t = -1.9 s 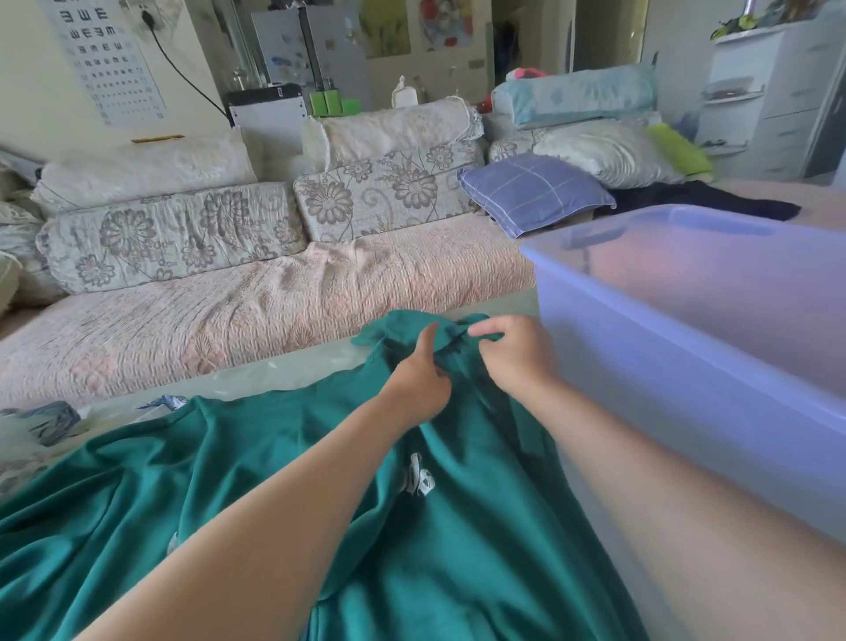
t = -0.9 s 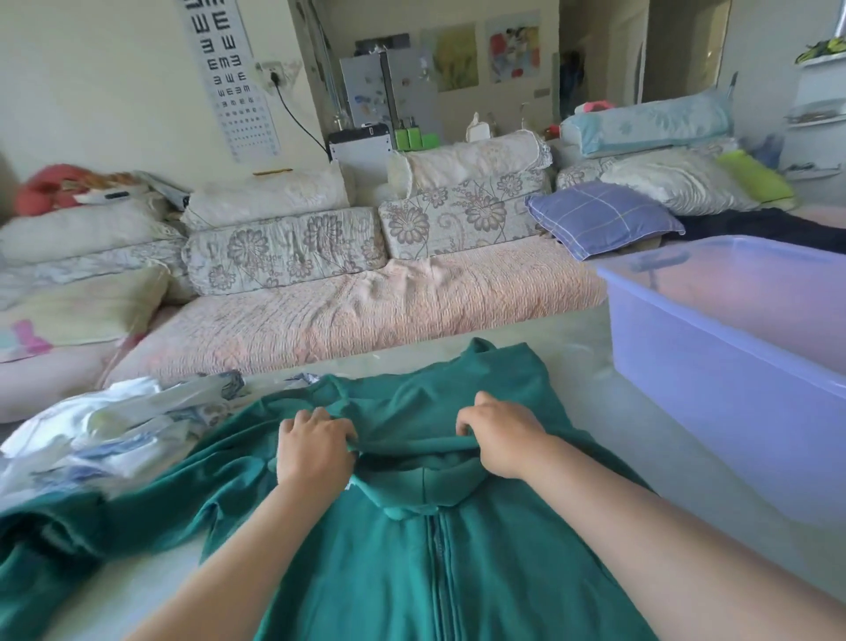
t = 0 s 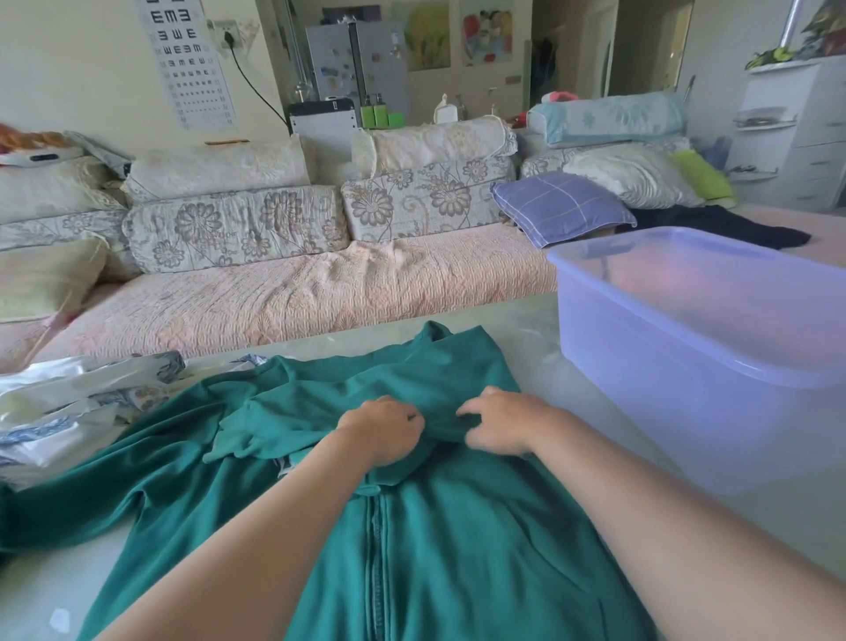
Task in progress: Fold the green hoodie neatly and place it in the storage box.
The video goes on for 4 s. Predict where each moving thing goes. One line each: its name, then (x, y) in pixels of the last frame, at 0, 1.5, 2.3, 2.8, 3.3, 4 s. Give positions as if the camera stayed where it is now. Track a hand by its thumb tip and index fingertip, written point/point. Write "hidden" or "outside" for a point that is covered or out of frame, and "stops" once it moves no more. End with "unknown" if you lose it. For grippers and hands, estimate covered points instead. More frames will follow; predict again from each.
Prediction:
green zip-up hoodie: (383, 496) (375, 483) (332, 491) (305, 489) (289, 492) (320, 500)
left hand: (416, 413)/(421, 418) (364, 393)/(352, 368) (202, 457)/(223, 439) (0, 526)/outside (50, 481)/(45, 500) (215, 368)/(215, 347)
right hand: (473, 434)/(455, 414) (415, 386)/(417, 358) (283, 453)/(268, 439) (48, 556)/(77, 505) (66, 501)/(55, 506) (249, 385)/(243, 362)

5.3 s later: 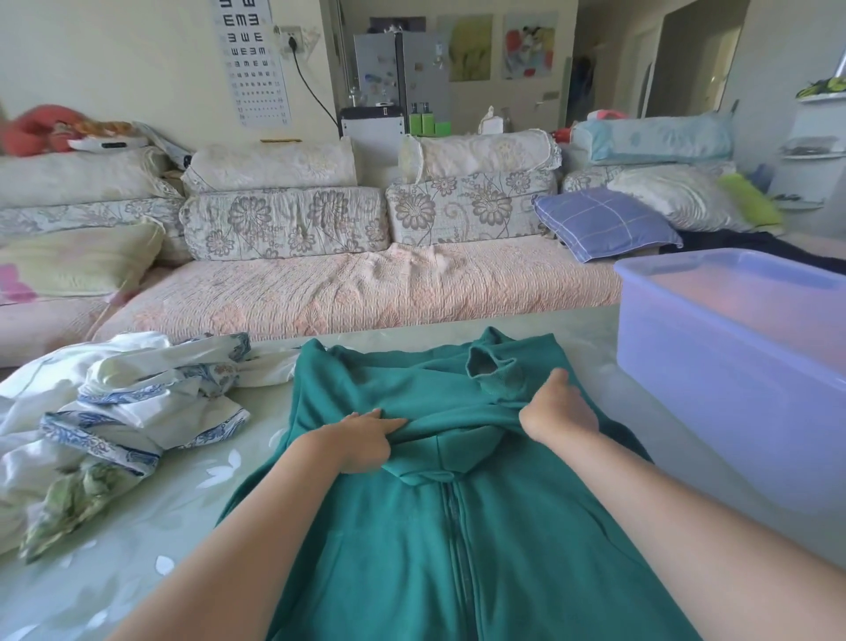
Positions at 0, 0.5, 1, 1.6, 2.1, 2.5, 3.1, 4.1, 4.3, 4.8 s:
green zip-up hoodie: (447, 489) (448, 482) (452, 479) (439, 469) (442, 479) (442, 478) (443, 505) (439, 543) (440, 547) (466, 587)
left hand: (372, 440)/(405, 412) (452, 419)/(464, 394) (467, 394)/(474, 422) (332, 362)/(335, 361) (358, 385)/(348, 379) (371, 414)/(370, 388) (319, 467)/(318, 432) (229, 546)/(241, 541) outside/(251, 612) (394, 569)/(408, 522)
right hand: (537, 414)/(556, 384) (533, 354)/(545, 348) (537, 400)/(540, 418) (488, 365)/(502, 374) (463, 365)/(459, 349) (465, 393)/(462, 368) (429, 416)/(421, 390) (273, 626)/(284, 533) outside/(277, 561) (361, 447)/(374, 488)

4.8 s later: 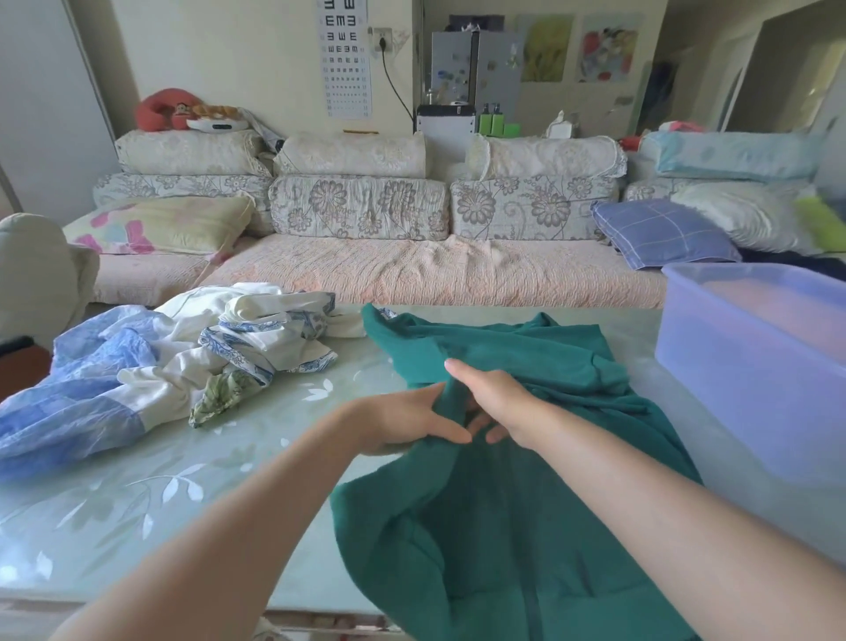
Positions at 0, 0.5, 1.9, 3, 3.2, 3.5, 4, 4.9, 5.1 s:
green zip-up hoodie: (516, 469) (490, 440) (515, 403) (526, 410) (525, 406) (511, 398) (496, 402) (502, 427) (513, 438)
left hand: (470, 442)/(478, 421) (366, 358)/(359, 378) (480, 333)/(489, 326) (484, 334)/(468, 318) (461, 332)/(456, 314) (445, 308)/(456, 289) (461, 331)/(455, 323) (404, 451)/(395, 441) (413, 434)/(417, 427)
right hand: (447, 369)/(450, 403) (455, 366)/(435, 366) (511, 338)/(510, 340) (504, 338)/(510, 322) (504, 339)/(506, 324) (494, 337)/(494, 323) (488, 343)/(491, 329) (443, 484)/(442, 470) (457, 496)/(442, 485)

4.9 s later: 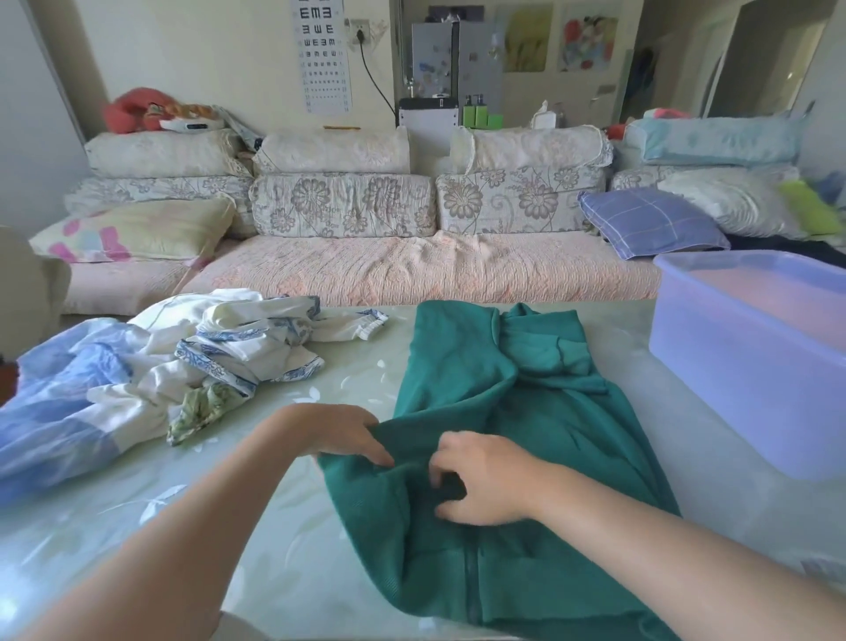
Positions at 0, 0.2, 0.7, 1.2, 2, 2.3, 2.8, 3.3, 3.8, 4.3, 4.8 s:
green zip-up hoodie: (496, 436) (507, 449) (526, 454) (528, 465) (523, 462) (520, 456) (523, 453) (534, 458) (543, 467) (532, 457) (503, 475)
left hand: (392, 468)/(384, 455) (401, 450)/(405, 442) (460, 496)/(474, 489) (405, 591)/(446, 538) (476, 519)/(473, 452) (485, 472)/(481, 444) (614, 583)/(600, 495) (592, 506)/(608, 506) (649, 624)/(631, 628) (608, 563)/(607, 497) (548, 377)/(554, 418)
right hand: (436, 502)/(434, 485) (450, 515)/(435, 502) (556, 500)/(527, 520) (514, 563)/(456, 525) (472, 549)/(473, 468) (535, 469)/(518, 442) (634, 490)/(672, 487) (632, 479)/(623, 441) (731, 584)/(657, 567) (671, 510)/(693, 519) (554, 403)/(552, 416)

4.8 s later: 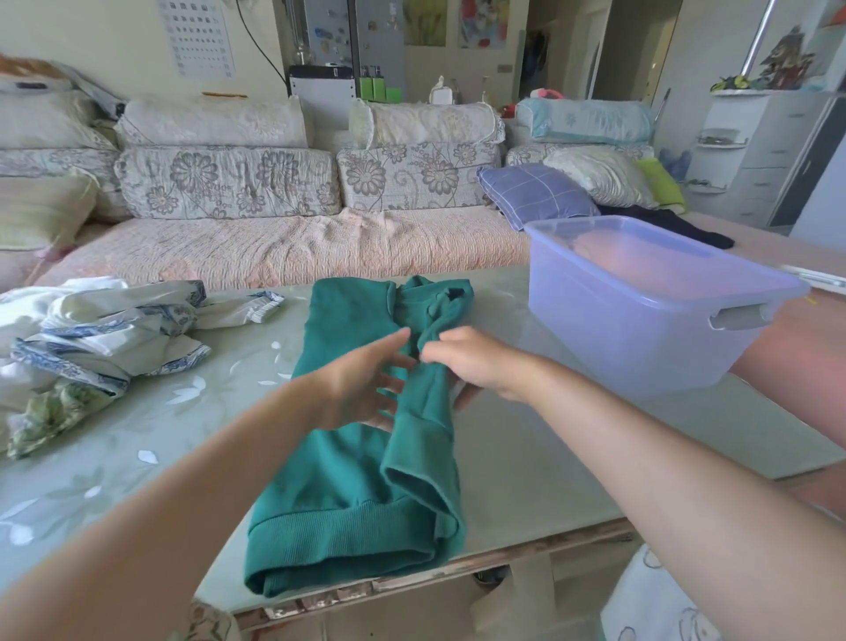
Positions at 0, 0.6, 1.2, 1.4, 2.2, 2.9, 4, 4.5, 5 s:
green zip-up hoodie: (377, 430) (344, 423) (366, 382) (370, 373) (351, 358) (338, 355) (336, 378) (330, 409) (332, 410)
left hand: (411, 335)/(423, 372) (299, 433)/(305, 450) (392, 336)/(420, 321) (389, 325)/(400, 316) (324, 305)/(314, 301) (309, 289)/(312, 284) (315, 339)/(287, 328) (291, 387)/(286, 395) (322, 411)/(316, 379)
right hand: (418, 357)/(420, 370) (371, 374)/(368, 359) (436, 328)/(426, 330) (439, 330)/(429, 301) (371, 302)/(361, 283) (359, 304)/(351, 290) (321, 341)/(320, 316) (324, 390)/(315, 353) (319, 413)/(339, 360)

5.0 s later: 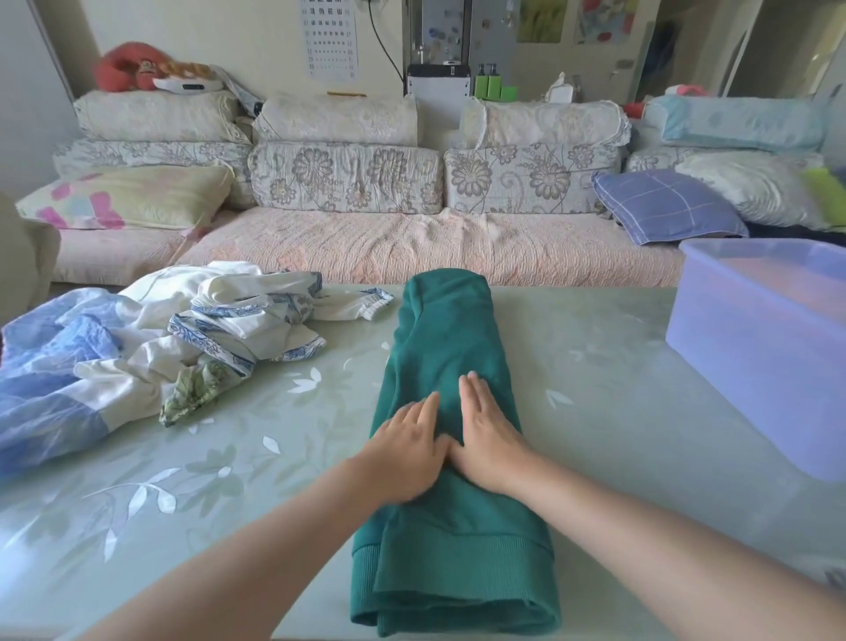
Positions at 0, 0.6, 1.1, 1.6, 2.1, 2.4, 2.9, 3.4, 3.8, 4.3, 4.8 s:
green zip-up hoodie: (452, 430) (451, 443) (448, 443) (459, 393) (472, 376) (470, 379) (467, 377) (470, 370) (468, 392) (456, 363) (462, 315)
left hand: (446, 431)/(438, 393) (457, 563)/(450, 450) (453, 499)/(462, 438) (404, 446)/(427, 442) (482, 386)/(486, 352) (475, 368)/(484, 340) (484, 426)/(469, 356) (444, 404)/(473, 392) (445, 428)/(490, 436) (405, 399)/(422, 370) (449, 294)/(466, 257)
right hand: (439, 431)/(462, 375) (486, 491)/(460, 458) (546, 553)/(461, 504) (502, 361)/(497, 371) (513, 348)/(525, 343) (484, 367)/(471, 326) (480, 375)/(474, 339) (517, 378)/(483, 350) (518, 435)/(487, 383) (501, 364)/(492, 362) (494, 288)/(517, 294)

